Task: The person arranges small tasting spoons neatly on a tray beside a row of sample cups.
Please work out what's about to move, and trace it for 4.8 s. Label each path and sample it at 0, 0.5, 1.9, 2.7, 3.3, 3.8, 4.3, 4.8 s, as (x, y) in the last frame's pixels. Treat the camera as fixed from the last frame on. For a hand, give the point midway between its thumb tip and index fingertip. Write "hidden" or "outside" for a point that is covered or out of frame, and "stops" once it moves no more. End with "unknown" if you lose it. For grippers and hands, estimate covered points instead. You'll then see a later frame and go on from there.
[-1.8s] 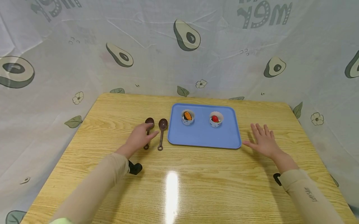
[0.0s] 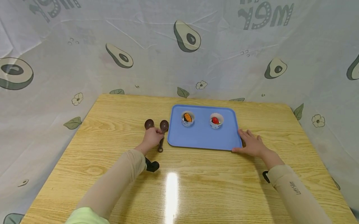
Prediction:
dark brown spoon: (163, 134) (161, 134) (167, 131) (172, 128) (178, 128) (186, 126) (193, 125) (197, 125)
left hand: (159, 135) (157, 135) (162, 131) (169, 129) (174, 128) (182, 128) (189, 127) (193, 126)

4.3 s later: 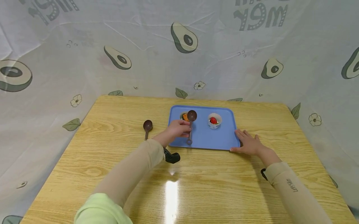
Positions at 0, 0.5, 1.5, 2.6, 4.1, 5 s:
dark brown spoon: (191, 125) (195, 125) (197, 128) stops
left hand: (188, 127) (191, 126) (193, 130) (193, 132) (168, 113) (139, 120)

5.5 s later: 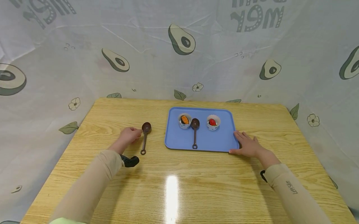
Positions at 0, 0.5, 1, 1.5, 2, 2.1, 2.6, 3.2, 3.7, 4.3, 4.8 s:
dark brown spoon: (145, 136) (145, 136) (146, 136) (147, 136) (149, 134) (151, 133) (159, 131) (172, 128) (181, 127) (194, 126) (204, 125)
left hand: (137, 131) (142, 135) (143, 137) (144, 136) (147, 134) (148, 133) (156, 132) (169, 129) (178, 128) (191, 127) (200, 127)

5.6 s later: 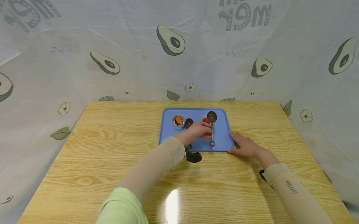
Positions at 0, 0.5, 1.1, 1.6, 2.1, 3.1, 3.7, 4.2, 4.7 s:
dark brown spoon: (212, 126) (217, 128) (219, 131) stops
left hand: (208, 129) (213, 131) (216, 133) (215, 135) (216, 135) (217, 134) (215, 136) (216, 137) (213, 132)

